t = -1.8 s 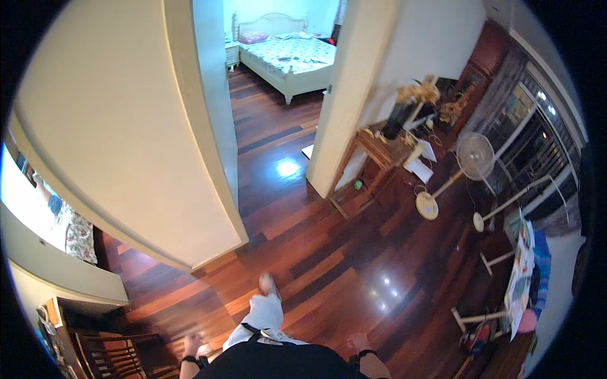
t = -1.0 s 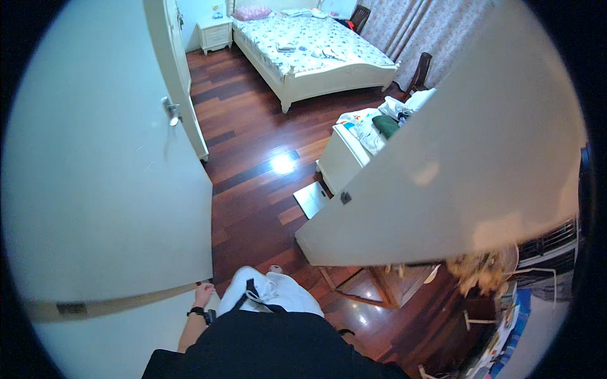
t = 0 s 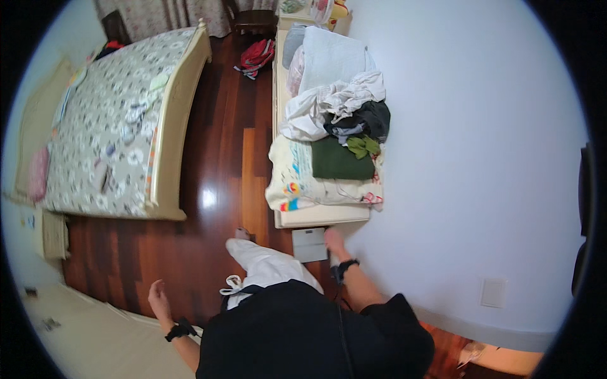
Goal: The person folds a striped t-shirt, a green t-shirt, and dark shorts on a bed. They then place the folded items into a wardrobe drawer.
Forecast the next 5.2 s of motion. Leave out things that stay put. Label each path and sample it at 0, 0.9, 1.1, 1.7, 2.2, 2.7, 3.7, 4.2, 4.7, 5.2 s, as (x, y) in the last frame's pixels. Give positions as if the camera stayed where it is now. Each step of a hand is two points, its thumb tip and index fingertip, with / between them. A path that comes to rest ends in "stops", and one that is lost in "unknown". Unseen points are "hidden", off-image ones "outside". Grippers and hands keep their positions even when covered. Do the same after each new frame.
white garment: (329, 102) (339, 78) (348, 62) (359, 32) outside outside hidden hidden hidden (196, 17)
striped t-shirt: (347, 132) (347, 132) (347, 132) (347, 132) (347, 132) (347, 132) (347, 132) (347, 132) (347, 132) (340, 171)
left hand: (163, 288)/(164, 284) (179, 55)/(183, 56) (210, 34)/(215, 35) (215, 29)/(218, 31) (197, 32)/(201, 32) (145, 66)/(147, 64) (237, 94)/(237, 101) (274, 119)/(273, 126) (274, 104)/(278, 108) (258, 85)/(263, 88)
right hand: (324, 235)/(325, 238) (394, 80)/(396, 82) (405, 59)/(409, 62) (428, 6)/(420, 10) outside outside (170, 75)/(169, 83) (220, 117)/(223, 128) (332, 155)/(340, 159) (356, 164)/(358, 179)

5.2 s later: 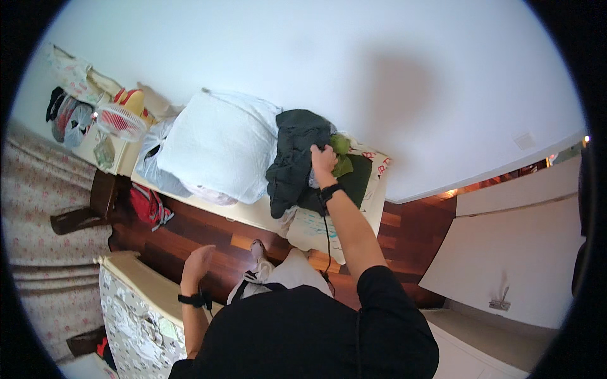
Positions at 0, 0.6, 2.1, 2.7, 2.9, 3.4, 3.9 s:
striped t-shirt: (318, 169) (297, 140) (183, 210) (238, 190) (259, 193) (245, 210) (239, 183)
olive green t-shirt: (340, 155) (327, 148) (290, 226) stops
dark shorts: (294, 156) (263, 151) (244, 175) stops
left hand: (210, 253)/(212, 245) (207, 254)/(209, 246) (172, 203)/(192, 191) (204, 186)/(210, 184) (212, 223)/(215, 212) (239, 193)/(231, 179) (174, 163)/(182, 146)
right hand: (314, 149)/(327, 150) (302, 161)/(314, 146) (284, 207)/(291, 183) (294, 173)/(304, 161) (280, 179)/(288, 160) (304, 168)/(310, 160) (310, 142)/(316, 134)

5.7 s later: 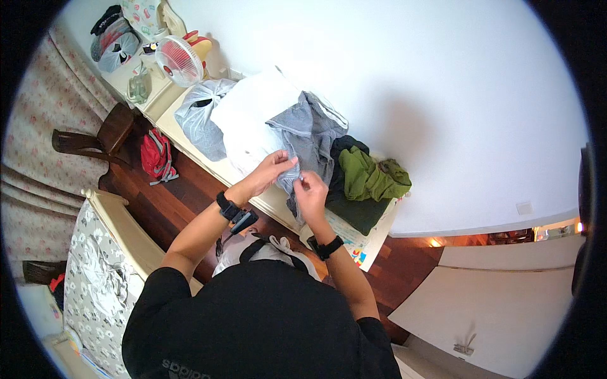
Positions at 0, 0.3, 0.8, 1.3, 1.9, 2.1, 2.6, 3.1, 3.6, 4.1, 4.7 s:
striped t-shirt: (305, 142) (297, 152) (304, 159) (312, 169) (322, 172) (321, 167) (307, 175) (309, 158) (324, 177) (330, 177) (313, 173)
left hand: (296, 161)/(296, 160) (270, 140)/(277, 138) (304, 181)/(315, 148) (272, 134)/(285, 134) (295, 158)/(303, 149) (272, 138)/(277, 127) (321, 149)/(330, 156) (313, 131)/(332, 147) (325, 149)/(343, 166) (315, 175)/(326, 161) (312, 167)/(318, 155)
right hand: (297, 181)/(300, 176) (299, 173)/(306, 165) (323, 153)/(318, 147) (360, 162)/(355, 156) (372, 166)/(367, 160) (373, 178)/(367, 170) (333, 183)/(328, 179) (323, 180)/(329, 171) (329, 171)/(321, 160) (364, 165)/(349, 154) (349, 161)/(346, 153)

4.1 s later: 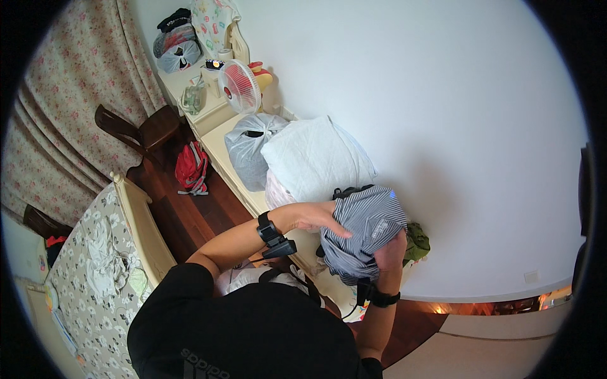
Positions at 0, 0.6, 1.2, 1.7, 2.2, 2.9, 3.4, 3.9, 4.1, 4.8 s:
striped t-shirt: (362, 230) (348, 224) (348, 219) (351, 218) (351, 228) (346, 220) (378, 220) (354, 242) (354, 227) (359, 224)
left hand: (351, 226)/(361, 215) (350, 218)/(355, 209) (348, 203)/(357, 203) (353, 202)/(358, 209) (352, 211)/(364, 214) (332, 195)/(349, 194) (325, 179)/(340, 195) (327, 176)/(336, 182) (320, 174)/(319, 170) (336, 238)/(341, 234)
right hand: (393, 224)/(382, 212) (381, 219)/(379, 211) (378, 216)/(366, 210) (371, 225)/(366, 215) (379, 242)/(371, 222) (386, 229)/(374, 220) (404, 226)/(395, 215) (394, 235)/(385, 227) (395, 236)/(384, 229) (382, 235)/(369, 230)

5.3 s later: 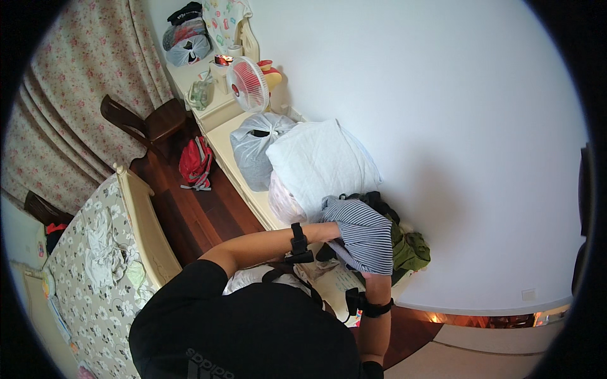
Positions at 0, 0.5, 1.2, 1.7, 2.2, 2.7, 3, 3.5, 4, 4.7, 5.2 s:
striped t-shirt: (360, 235) (369, 242) (340, 203) (360, 237) (334, 235) (296, 215) (287, 204) (272, 224) (262, 296) outside outside
olive green t-shirt: (411, 249) (411, 249) (411, 249) (411, 249) (411, 249) (399, 246) stops
left hand: (355, 255)/(363, 248) (356, 230)/(361, 229) (302, 147)/(298, 120) (349, 214)/(350, 204) (326, 196)/(335, 195) (301, 176)/(304, 179) (294, 168)/(299, 167) (223, 193)/(225, 184) (232, 331)/(218, 314) outside unknown
right hand: (385, 241)/(367, 235) (393, 250)/(382, 247) (386, 244)/(393, 237) (367, 229)/(373, 227) (358, 256)/(359, 243) (384, 252)/(389, 250) (332, 227)/(343, 207) (324, 205)/(324, 200) (300, 283)/(296, 279) outside outside

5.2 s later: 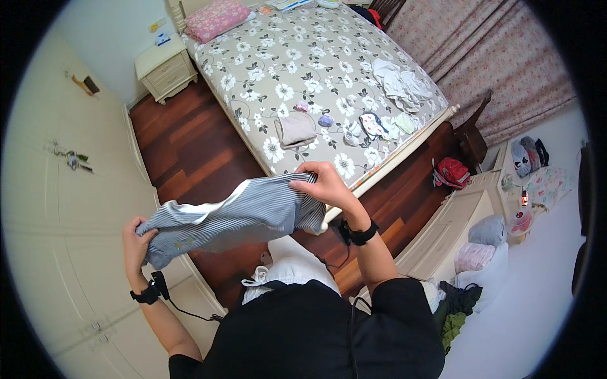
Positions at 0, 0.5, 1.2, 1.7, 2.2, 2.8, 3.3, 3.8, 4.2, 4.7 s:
striped t-shirt: (232, 216) (195, 122) (240, 50) (249, 54) (249, 67) (242, 42) (226, 22) (220, 28) (228, 15) (257, 73)
left hand: (153, 230)/(146, 229) (142, 110)/(138, 106) (209, 33)/(205, 36) (221, 62)/(225, 58) (220, 85)/(224, 82) (206, 45)/(211, 39) (197, 27)/(201, 26) (185, 32)/(194, 31) (183, 12)/(189, 9) (217, 71)/(216, 74)
right hand: (293, 192)/(295, 186) (254, 92)/(257, 92) (291, 35)/(297, 36) (263, 69)/(265, 66) (259, 86)/(261, 85) (272, 61)/(273, 55) (263, 24)/(264, 22) (269, 34)/(268, 33) (275, 6)/(277, 2) (304, 71)/(305, 70)

